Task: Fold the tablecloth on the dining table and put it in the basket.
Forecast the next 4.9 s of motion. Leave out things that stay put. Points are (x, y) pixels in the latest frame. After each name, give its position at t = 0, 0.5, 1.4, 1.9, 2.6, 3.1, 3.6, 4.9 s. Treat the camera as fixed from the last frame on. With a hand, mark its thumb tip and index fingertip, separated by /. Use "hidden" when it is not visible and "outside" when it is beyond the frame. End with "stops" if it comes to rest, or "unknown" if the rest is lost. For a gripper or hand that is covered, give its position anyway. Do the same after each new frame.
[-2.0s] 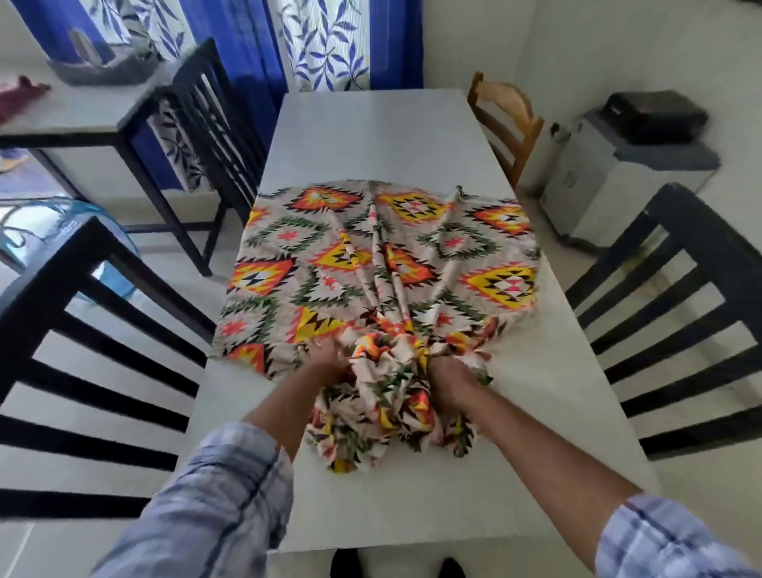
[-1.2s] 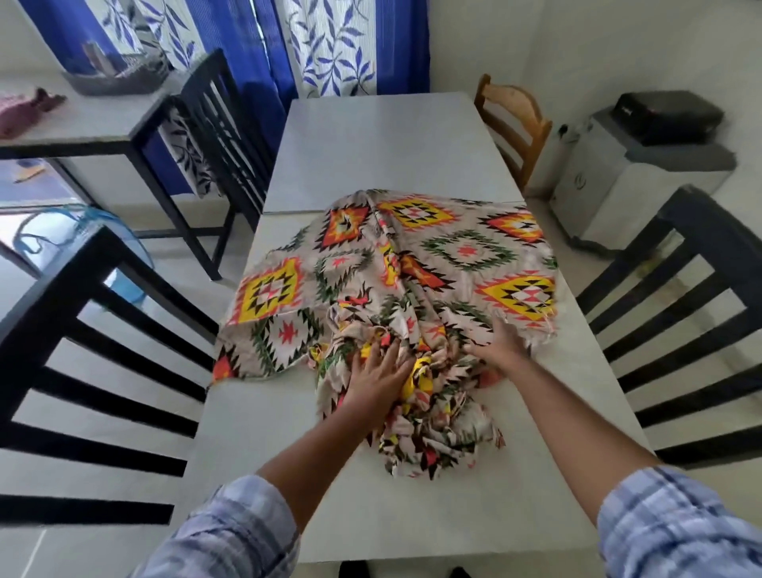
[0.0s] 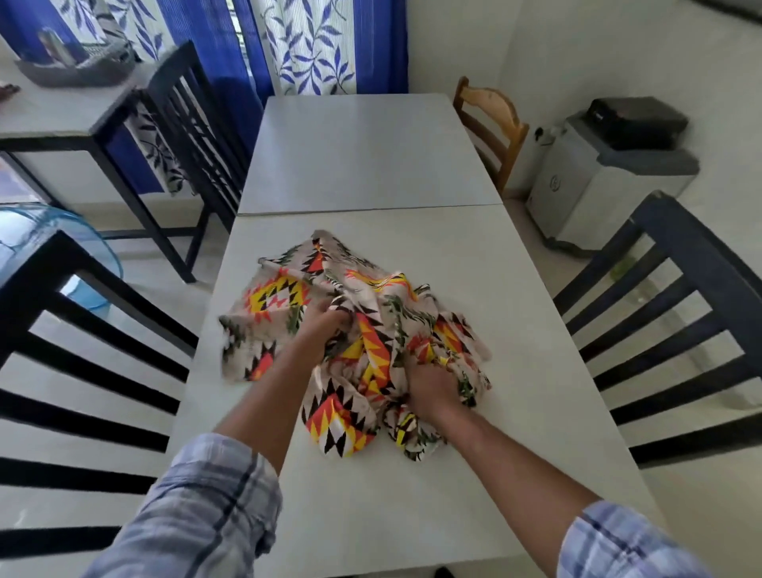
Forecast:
multicolored geometric patterned tablecloth: (361, 340) (399, 359) (408, 398) (349, 374) outside outside outside (57, 240)
left hand: (351, 322)/(351, 315) (412, 418)/(416, 384) (386, 441)/(354, 389) (309, 415)/(316, 406) outside outside outside outside
right hand: (409, 390)/(403, 348) (450, 293)/(462, 297) (411, 425)/(448, 370) (294, 501)/(331, 422) outside outside outside outside/(6, 198)

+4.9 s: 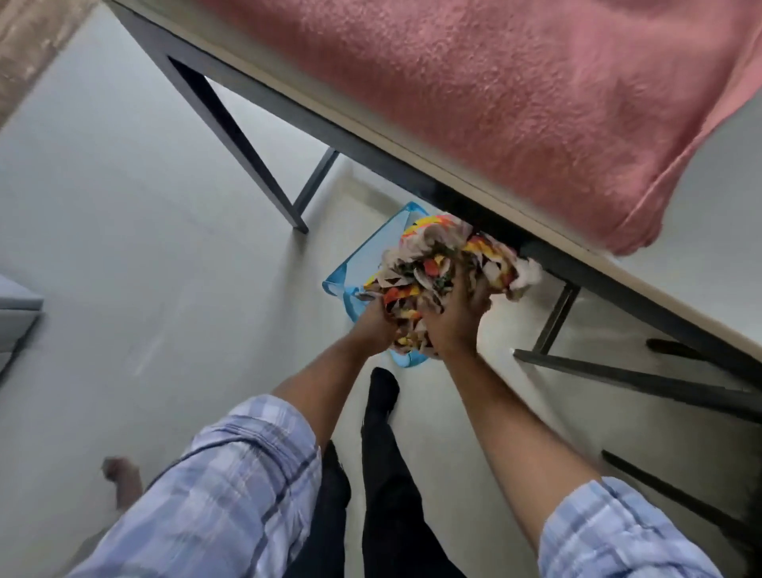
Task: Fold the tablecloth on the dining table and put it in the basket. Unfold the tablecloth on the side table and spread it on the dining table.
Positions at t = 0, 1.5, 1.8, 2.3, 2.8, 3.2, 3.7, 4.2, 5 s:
multicolored geometric patterned tablecloth: (431, 272) (392, 289) stops
pink tablecloth: (536, 95) outside outside hidden hidden hidden hidden hidden hidden
left hand: (401, 321)/(399, 300) outside/(405, 30) outside unknown
right hand: (421, 300)/(459, 265) (557, 115)/(525, 51) (689, 199)/outside unknown

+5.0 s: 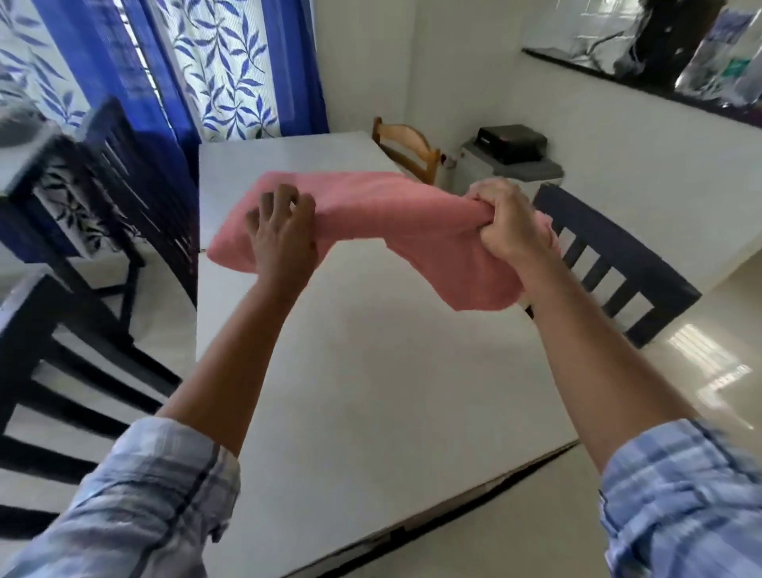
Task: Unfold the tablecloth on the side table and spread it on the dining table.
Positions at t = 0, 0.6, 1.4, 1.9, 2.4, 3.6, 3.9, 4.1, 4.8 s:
pink tablecloth: (387, 220) (384, 327) (423, 311) (431, 297) (371, 320) (414, 307) (407, 323) (400, 323) (407, 318)
left hand: (306, 230)/(304, 211) (336, 344)/(322, 326) (418, 340)/(398, 313) (396, 256)/(391, 268) (248, 345)/(219, 344) (440, 287)/(427, 301) (367, 316)/(362, 316) (356, 312)/(355, 322) (428, 289)/(428, 301)
right hand: (484, 220)/(465, 200) (417, 342)/(402, 316) (426, 306)/(437, 304) (416, 287)/(417, 286) (369, 334)/(371, 313) (432, 325)/(426, 323) (483, 305)/(488, 289) (505, 320)/(521, 303) (524, 318)/(530, 325)

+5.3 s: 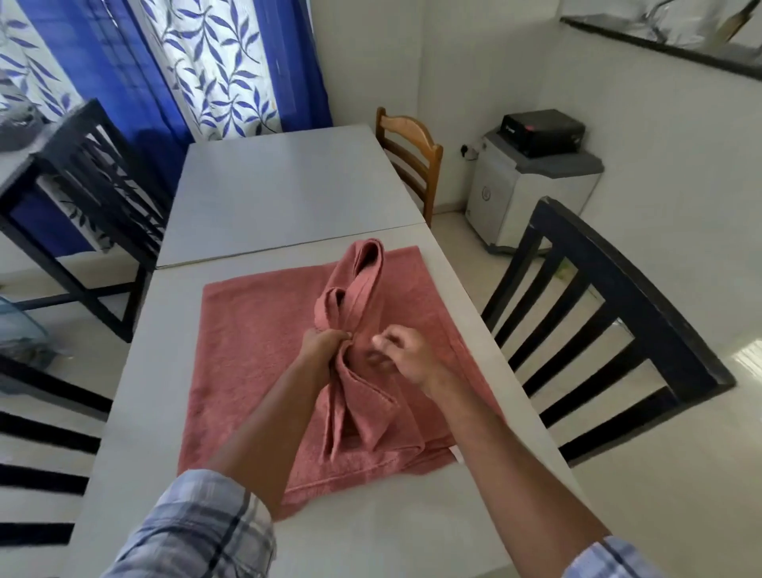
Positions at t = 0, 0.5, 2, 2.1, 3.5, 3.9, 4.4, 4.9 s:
pink tablecloth: (339, 369) (296, 375) (297, 368) (303, 369) (283, 311) (282, 321) (299, 334) (313, 345)
left hand: (352, 338)/(347, 340) (78, 391)/(21, 375) (296, 400)/(288, 371) (308, 408)/(298, 382) (270, 201)/(279, 176) (290, 310)/(291, 308) (303, 382)/(300, 346) (332, 428)/(321, 379)
right hand: (375, 344)/(375, 348) (320, 427)/(332, 379) (323, 420)/(318, 414) (335, 388)/(329, 390) (267, 203)/(263, 177) (278, 185)/(275, 164) (313, 350)/(323, 323) (326, 376)/(328, 354)

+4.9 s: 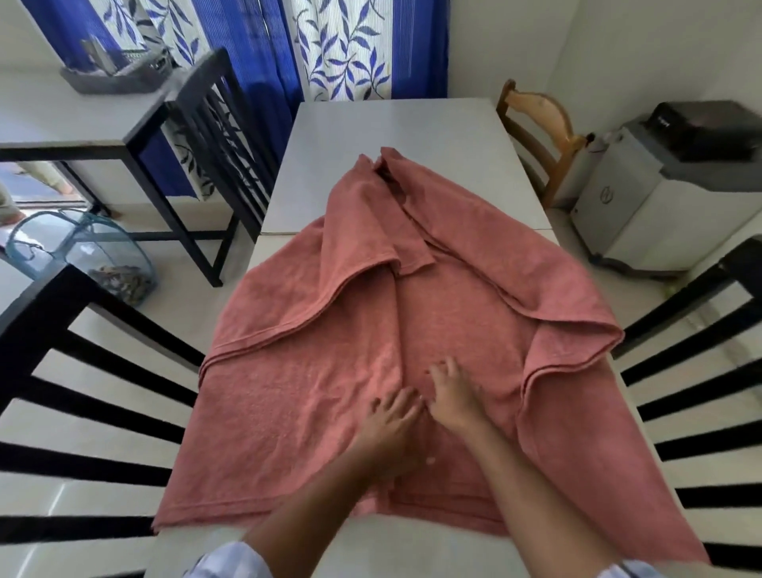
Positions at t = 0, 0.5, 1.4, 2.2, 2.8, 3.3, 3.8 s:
pink tablecloth: (417, 358) (421, 357) (389, 380) (373, 410) (376, 449) (404, 357) (421, 301)
left hand: (430, 460)/(421, 398) (385, 491)/(408, 440) (377, 369)/(365, 380) (210, 200)/(231, 164) (411, 240)/(448, 204) unknown
right hand: (425, 394)/(429, 368) (433, 430)/(439, 405) (454, 436)/(457, 428) (702, 311)/(708, 285) unknown

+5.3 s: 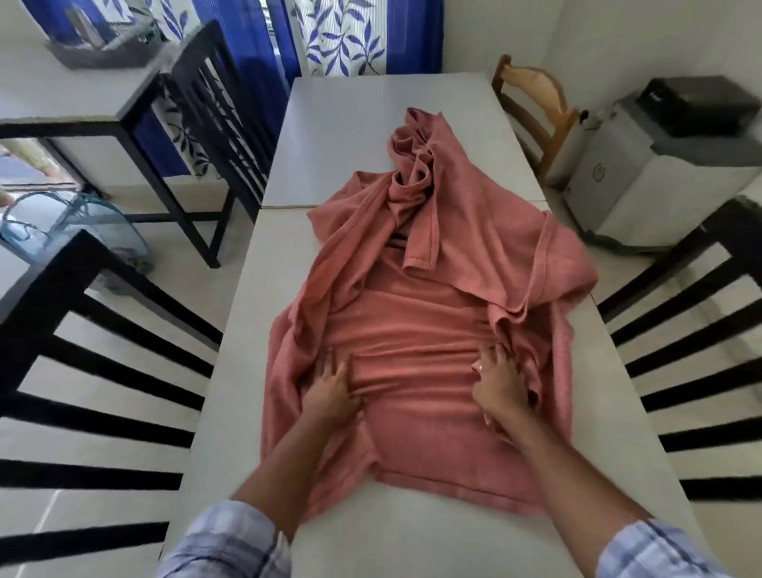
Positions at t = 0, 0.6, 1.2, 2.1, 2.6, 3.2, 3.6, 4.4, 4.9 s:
pink tablecloth: (429, 322) (442, 414) (460, 469) (459, 502) (380, 511) (426, 482) (467, 518) (615, 424) (547, 390)
left hand: (365, 399)/(348, 354) (376, 514)/(343, 491) outside/(260, 555) outside/(217, 567) outside/(98, 553) (505, 570)/(489, 524) (598, 490)/(573, 477) (692, 311)/(695, 306) (582, 291)/(563, 293)
right hand: (484, 384)/(484, 347) (545, 469)/(539, 450) outside/(631, 539) outside/(301, 560) outside/(328, 532) (649, 576)/(671, 543) (667, 486)/(654, 476) outside (716, 215)/(689, 213)

